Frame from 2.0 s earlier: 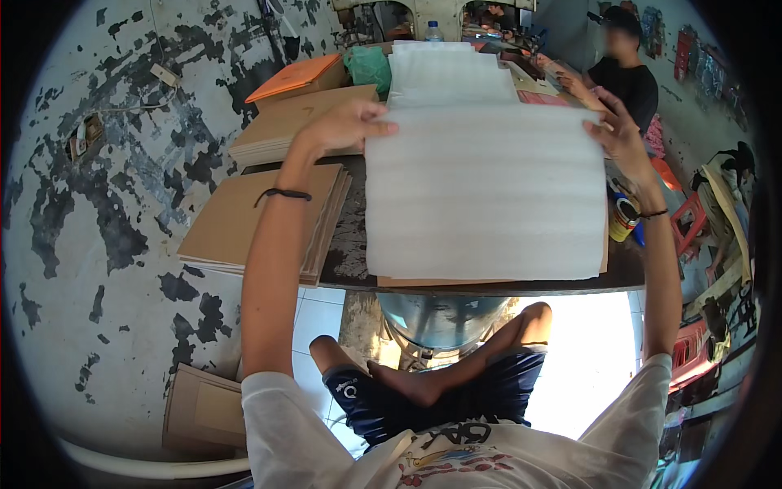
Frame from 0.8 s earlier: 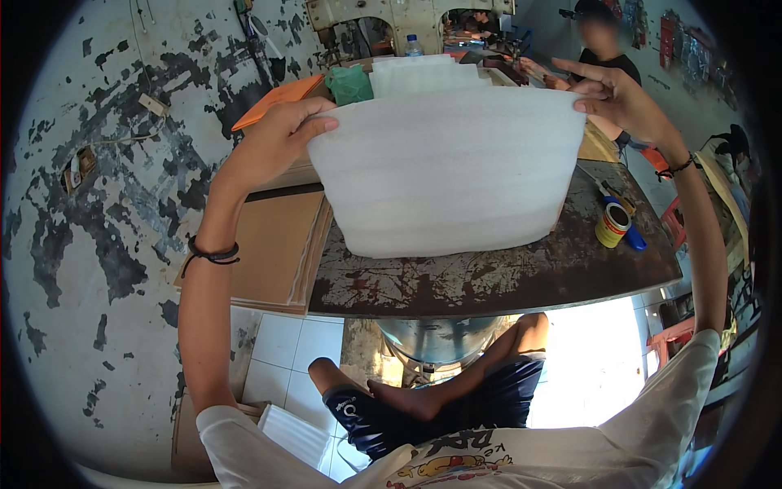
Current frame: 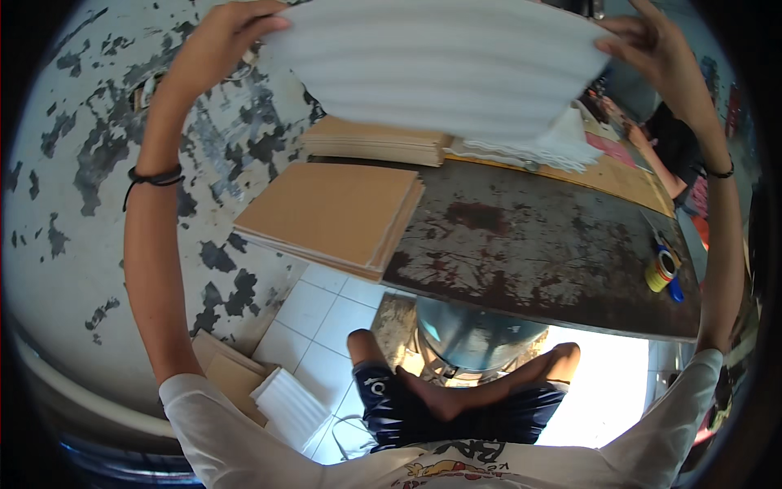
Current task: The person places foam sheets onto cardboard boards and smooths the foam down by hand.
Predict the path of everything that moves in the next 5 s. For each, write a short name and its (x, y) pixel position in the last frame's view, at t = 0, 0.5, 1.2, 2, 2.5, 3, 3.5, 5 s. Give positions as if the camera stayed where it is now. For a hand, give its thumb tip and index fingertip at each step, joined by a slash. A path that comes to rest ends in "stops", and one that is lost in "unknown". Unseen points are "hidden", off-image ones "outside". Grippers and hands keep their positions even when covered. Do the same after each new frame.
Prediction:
foam-lined cardboard board: (437, 67) (297, 210) (319, 209) (328, 219) (329, 216) (331, 207) stops
brown cardboard board: (379, 131) (379, 131) (379, 131) (379, 131) (379, 131) (368, 120) (398, 122) (555, 272)
left hand: (281, 25)/(284, 16) (227, 235)/(229, 223) (239, 227)/(244, 212) (260, 192)/(261, 193) (278, 175)/(273, 161) (427, 148)/(420, 138) (406, 112)/(416, 103) (600, 358)/(611, 350)
right hand: (604, 38)/outside (370, 248)/(317, 250) (369, 279)/(326, 247) (386, 228)/(361, 189) (436, 110)/(423, 91) (581, 63)/(569, 55) (566, 69)/(554, 48) (670, 264)/(679, 239)

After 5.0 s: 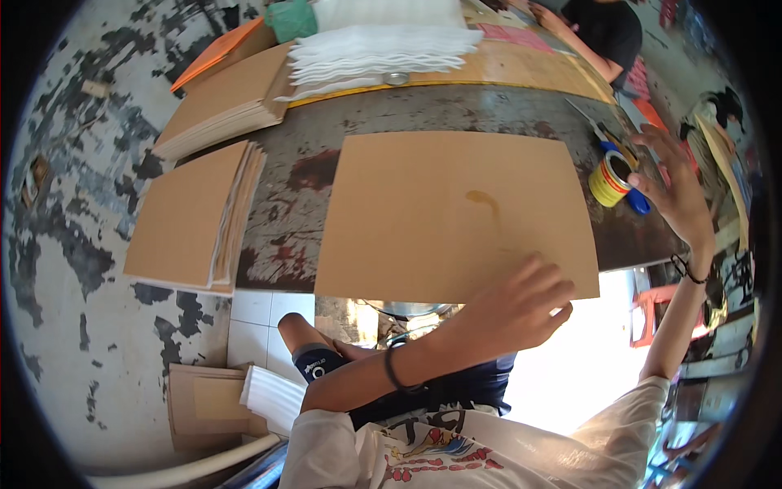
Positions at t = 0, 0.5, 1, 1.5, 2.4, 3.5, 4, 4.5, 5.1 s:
brown cardboard board: (455, 214) (450, 209) (442, 198) (438, 196) (433, 203) (435, 201) (429, 204) stops
left hand: (546, 317)/(560, 305) (528, 296)/(547, 283) (488, 304)/(516, 294) (343, 248)/(326, 213) (347, 246)/(332, 209) (341, 245)/(327, 211) (337, 250)/(331, 218) (341, 242)/(339, 235) (339, 243)/(336, 238)
right hand: (632, 178)/(639, 141) (622, 182)/(632, 159) (630, 170)/(619, 169) (706, 120)/(670, 96) (564, 280)/(551, 246) (675, 145)/(658, 134) unknown

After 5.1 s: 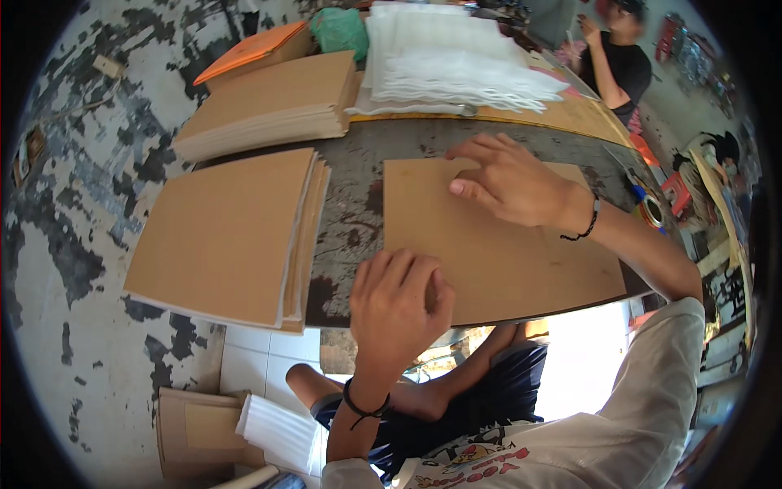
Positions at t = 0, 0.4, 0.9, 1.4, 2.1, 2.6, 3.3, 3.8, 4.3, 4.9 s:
white foam sheet: (446, 43) (446, 43) (446, 43) (446, 43) (455, 47) (452, 48) (439, 50) (431, 38) (477, 6) (536, 97)
left hand: (435, 277)/(434, 271) (428, 276)/(430, 272) (445, 293)/(444, 278) (466, 56)/(445, 45) (486, 86)/(467, 76) (484, 80)/(466, 78) (458, 97)/(438, 78) (448, 78)/(445, 72) (467, 8)/(482, 1) (594, 214)/(598, 209)
right hand: (457, 190)/(466, 183) (485, 193)/(493, 183) (512, 190)/(504, 188) (512, 178)/(487, 187) (524, 176)/(503, 194) (526, 191)/(504, 191) (523, 193)/(496, 188) (516, 184)/(493, 185) (554, 134)/(527, 110) (616, 100)/(631, 73)

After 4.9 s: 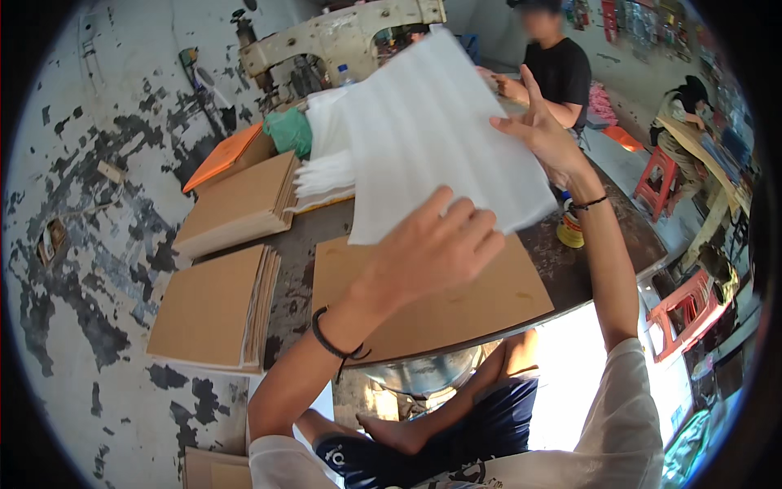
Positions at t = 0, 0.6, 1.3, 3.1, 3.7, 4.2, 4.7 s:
white foam sheet: (440, 147) (448, 273) (395, 208) (408, 289) (394, 295) (407, 298) (417, 287)
left hand: (472, 246)/(472, 241) (371, 184)/(338, 147) (268, 253)/(272, 226) (351, 297)/(339, 273) (360, 282)/(343, 259) (355, 284)/(337, 255) (386, 336)/(363, 301)
right hand: (493, 121)/(522, 79) (463, 209)/(456, 92) (536, 182)/(521, 103) (542, 329)/(466, 273) (459, 322)/(401, 260) (372, 280)/(357, 239) (366, 284)/(355, 228)

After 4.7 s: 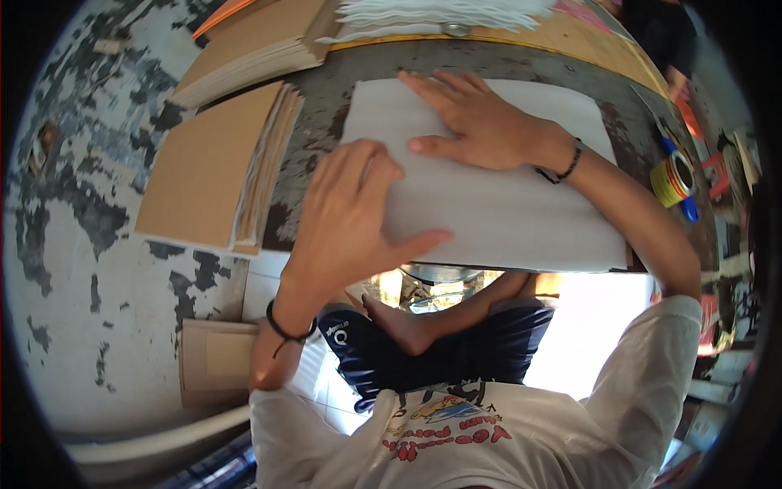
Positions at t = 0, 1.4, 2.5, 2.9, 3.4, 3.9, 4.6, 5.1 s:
left hand: (425, 229)/(403, 174) (501, 257)/(516, 190) (435, 179)/(408, 113) (402, 173)/(379, 120) (391, 163)/(380, 117) (389, 171)/(375, 121) (414, 191)/(371, 121) (420, 186)/(377, 117)
right hand: (407, 151)/(401, 76) (489, 126)/(488, 70) (550, 143)/(557, 91) (553, 137)/(550, 93) (562, 127)/(556, 88) (552, 180)/(549, 131) (522, 198)/(505, 128) (493, 166)/(474, 114)

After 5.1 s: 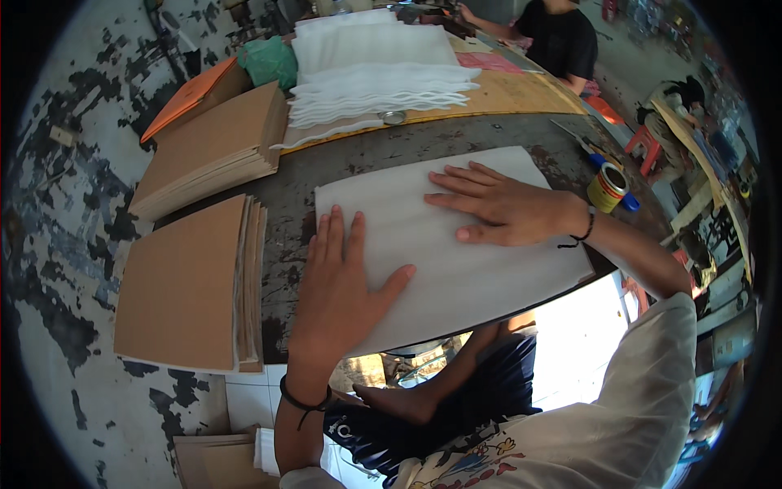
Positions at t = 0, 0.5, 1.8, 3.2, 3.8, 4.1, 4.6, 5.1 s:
brown cardboard board: hidden hidden hidden hidden (135, 137) hidden (43, 105) (82, 255)
white foam sheet: (440, 244) (440, 244) (448, 249) (441, 248) (68, 79) hidden (76, 241) (136, 273)
left hand: (402, 271)/(350, 216) (406, 270)/(351, 215) (397, 268)/(352, 214) (279, 350)/(280, 326) (32, 311)/(20, 280) (32, 211)/(37, 220) (46, 146)/(76, 124) (63, 276)/(72, 259)
right hand: (462, 239)/(433, 196) (485, 188)/(468, 155) (559, 297)/(552, 232) (637, 191)/(631, 174) outside unknown

